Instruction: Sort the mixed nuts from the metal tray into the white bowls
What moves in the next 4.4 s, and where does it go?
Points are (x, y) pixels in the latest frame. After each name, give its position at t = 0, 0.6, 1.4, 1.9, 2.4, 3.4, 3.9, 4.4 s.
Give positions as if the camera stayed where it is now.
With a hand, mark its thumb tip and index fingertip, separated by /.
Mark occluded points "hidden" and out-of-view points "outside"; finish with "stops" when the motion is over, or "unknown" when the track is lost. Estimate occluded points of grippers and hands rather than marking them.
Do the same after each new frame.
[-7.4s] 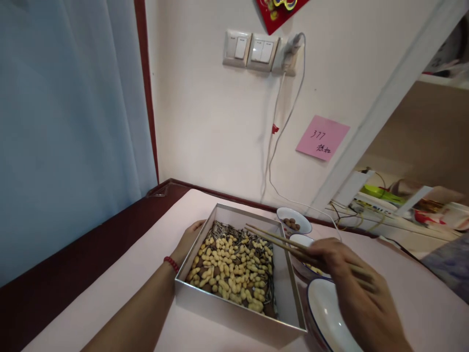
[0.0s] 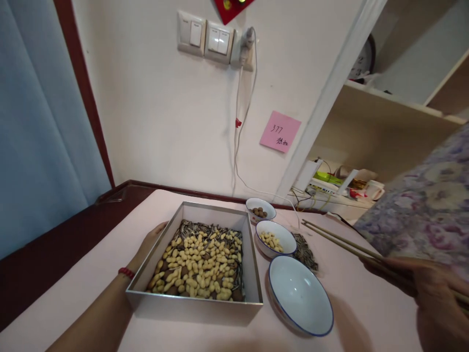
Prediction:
pair of wooden chopsticks: hidden (259, 238) (248, 228) (377, 272) (281, 237) (227, 226) (267, 235) (318, 245)

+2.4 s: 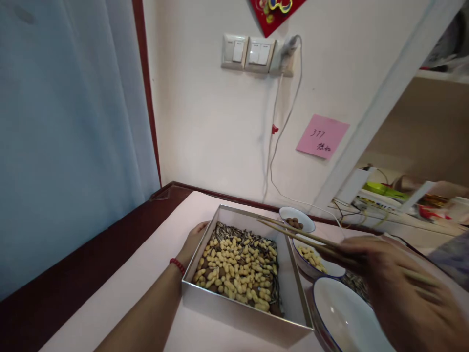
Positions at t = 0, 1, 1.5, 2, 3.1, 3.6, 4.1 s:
pair of wooden chopsticks: (336, 252) (268, 232) (316, 248) (387, 271) (284, 237) (298, 243) (314, 251)
right hand: (342, 246)/(325, 244) (281, 221)/(274, 229) unknown

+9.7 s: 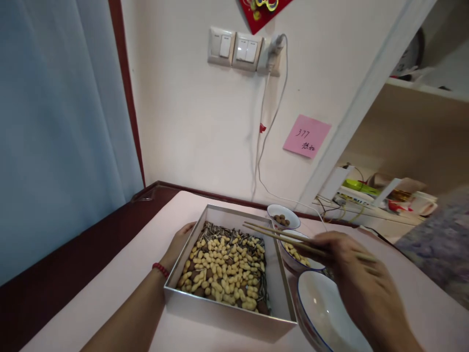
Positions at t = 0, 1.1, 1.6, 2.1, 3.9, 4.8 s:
pair of wooden chopsticks: (306, 245) (287, 236) (280, 239) (272, 243) (328, 256) (272, 235)
right hand: (332, 239)/(314, 241) (307, 226)/(294, 235) unknown

